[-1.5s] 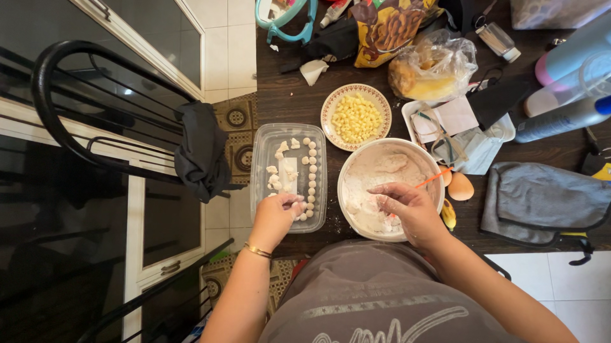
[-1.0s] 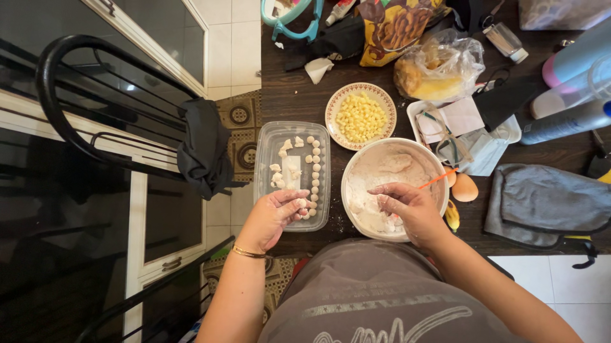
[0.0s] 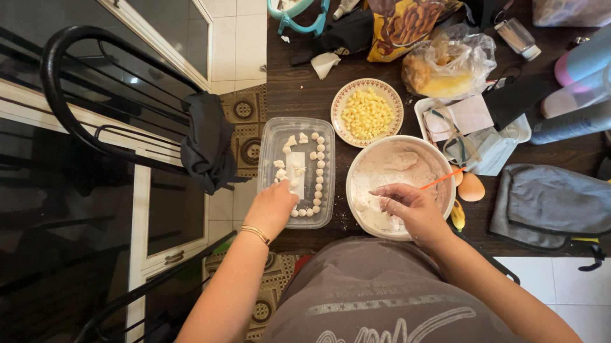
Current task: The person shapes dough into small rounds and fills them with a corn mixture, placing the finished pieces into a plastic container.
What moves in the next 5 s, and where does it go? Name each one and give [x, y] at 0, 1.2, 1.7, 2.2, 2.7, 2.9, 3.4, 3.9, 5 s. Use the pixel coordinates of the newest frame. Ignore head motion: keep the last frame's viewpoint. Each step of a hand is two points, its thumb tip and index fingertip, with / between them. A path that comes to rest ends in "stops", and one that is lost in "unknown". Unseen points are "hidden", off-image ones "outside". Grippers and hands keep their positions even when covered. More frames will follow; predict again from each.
dough piece: hidden [354, 197] [371, 200] [370, 204] [375, 203] [380, 207] [378, 208] [385, 200] [365, 213]
left hand: [292, 204]/[291, 202] [350, 200]/[349, 196] [359, 201]/[364, 198] [365, 202]/[366, 199] [374, 206]/[375, 190] [380, 214]/[375, 204] [378, 214]/[373, 209] [383, 222]/[375, 191] [365, 212]/[368, 206]
right hand: [383, 205]/[375, 194] [359, 206]/[357, 195] [379, 200]/[376, 196] [384, 210]/[382, 199] [387, 210]/[383, 205] [386, 209]/[383, 206] [386, 210]/[383, 205] [394, 207]/[396, 202] [380, 115]/[378, 110]

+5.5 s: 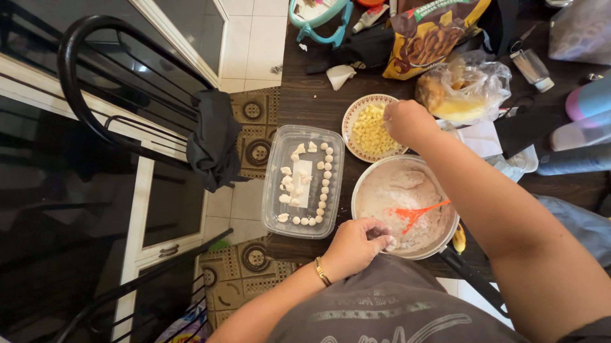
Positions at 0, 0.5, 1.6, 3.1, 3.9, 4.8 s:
dough piece: [390, 242] [386, 234] [386, 207] [378, 203] [388, 215] [386, 217]
left hand: [389, 241]/[387, 235] [385, 231]/[373, 226] [380, 202]/[381, 199] [370, 207]/[367, 197] [380, 219]/[376, 189] [385, 218]/[383, 216]
right hand: [388, 123]/[387, 120] [388, 121]/[390, 121] [398, 213]/[398, 205] [387, 213]/[386, 200] [392, 224]/[392, 214] [394, 215]/[389, 220]

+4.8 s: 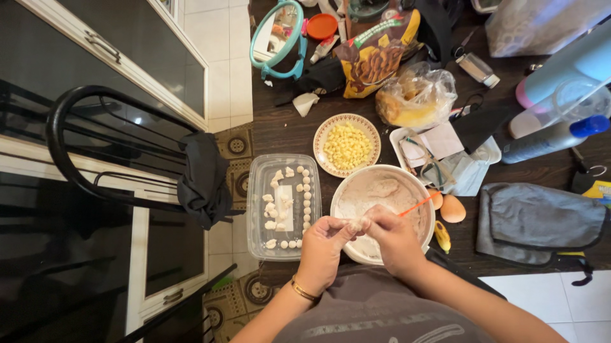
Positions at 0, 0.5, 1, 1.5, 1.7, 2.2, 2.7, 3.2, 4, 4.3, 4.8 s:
dough piece: [356, 227] [358, 236] [366, 233] [354, 237] [357, 232] [363, 236] [352, 229] [358, 238] [357, 234] [346, 234] [366, 231]
left hand: [355, 228]/[354, 226] [352, 233]/[349, 233] [354, 231]/[359, 234] [347, 229]/[351, 230] [348, 229]/[350, 235] [354, 233]/[351, 241] [347, 227]/[350, 226] [349, 233]/[361, 234] [349, 229]/[358, 227] [348, 229]/[357, 225] [357, 230]/[367, 220]
right hand: [364, 224]/[361, 229] [362, 244]/[356, 225] [366, 232]/[372, 238] [368, 236]/[360, 213] [364, 242]/[358, 224] [368, 235]/[368, 233] [372, 243]/[366, 216] [362, 246]/[358, 228] [366, 245]/[358, 222] [378, 221]/[369, 206] [374, 235]/[366, 224]

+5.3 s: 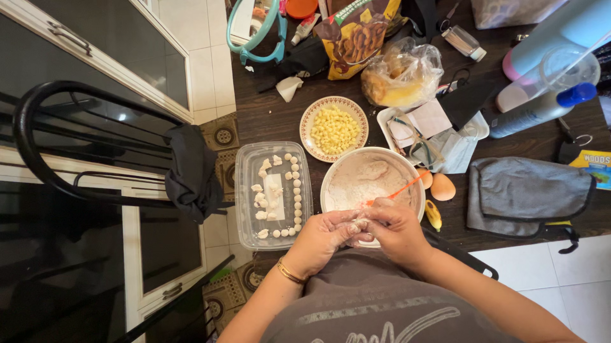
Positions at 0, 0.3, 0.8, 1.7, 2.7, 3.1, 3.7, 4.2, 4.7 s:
dough piece: [361, 225] [348, 219] [344, 222] [357, 218] [357, 214] [347, 212] [343, 216] [303, 216] [270, 216]
left hand: [355, 226]/[366, 213] [344, 218]/[356, 209] [344, 212]/[347, 218] [358, 220]/[363, 220] [350, 211]/[357, 215] [342, 208]/[349, 213] [337, 209]/[349, 209] [287, 205]/[295, 204] [278, 218]/[276, 211]
right hand: [366, 225]/[359, 220] [375, 208]/[365, 192] [373, 210]/[362, 198] [360, 219]/[352, 214] [368, 213]/[354, 212] [374, 206]/[359, 199] [366, 211]/[358, 205] [364, 208]/[355, 202] [360, 211]/[352, 207]

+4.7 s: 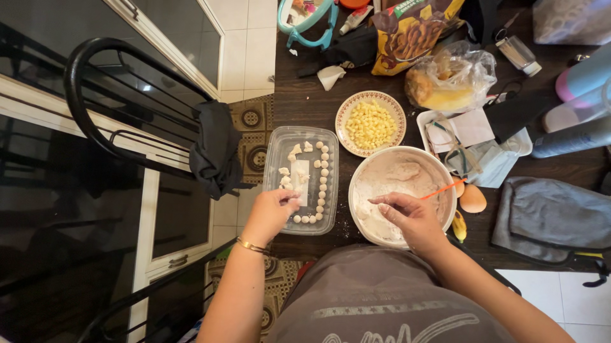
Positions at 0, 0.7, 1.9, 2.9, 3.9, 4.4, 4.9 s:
dough piece: [295, 200] [304, 174] [319, 155] stops
round dough piece: [317, 164] [317, 164] [316, 164] [382, 202] [384, 212] [387, 207] [367, 204]
left hand: [298, 205]/[295, 198] [305, 176]/[307, 171] [313, 166]/[311, 163] [376, 203]/[376, 204] [375, 204]/[363, 204] [373, 202]/[383, 217] [366, 200]/[366, 189]
right hand: [383, 209]/[374, 204] [385, 210]/[376, 206] [393, 212]/[384, 207] [390, 205]/[387, 200] [386, 215]/[383, 213] [397, 216]/[390, 209] [410, 214]/[403, 208]

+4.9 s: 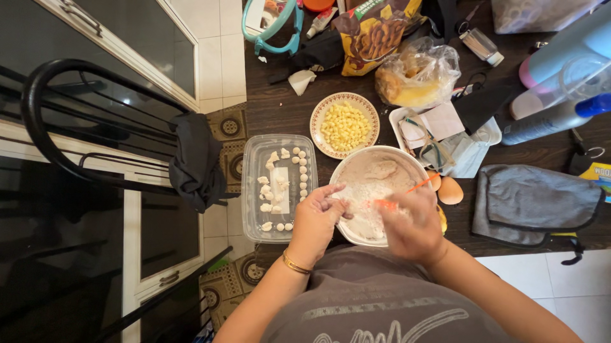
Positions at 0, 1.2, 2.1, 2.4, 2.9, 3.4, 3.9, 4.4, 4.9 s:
round dough piece: [344, 207] [345, 203] [362, 204] [365, 207] [372, 217] [367, 224] [359, 221] [358, 210] [364, 221]
yellow filling piece: hidden [345, 130] [363, 197] hidden hidden hidden hidden hidden hidden
left hand: [345, 202]/[345, 190] [344, 205]/[343, 197] [353, 207]/[358, 198] [358, 211]/[361, 203] [365, 214]/[370, 221] [360, 217]/[370, 219] [349, 215]/[363, 222] [345, 207]/[351, 213] [358, 211]/[357, 223]
right hand: [387, 213]/[378, 208] [345, 133]/[347, 128] [371, 205]/[369, 191] [375, 207]/[380, 192] [377, 219]/[380, 187] [366, 232]/[359, 213] [369, 222]/[372, 224] [369, 217]/[364, 205] [370, 226]/[370, 215]

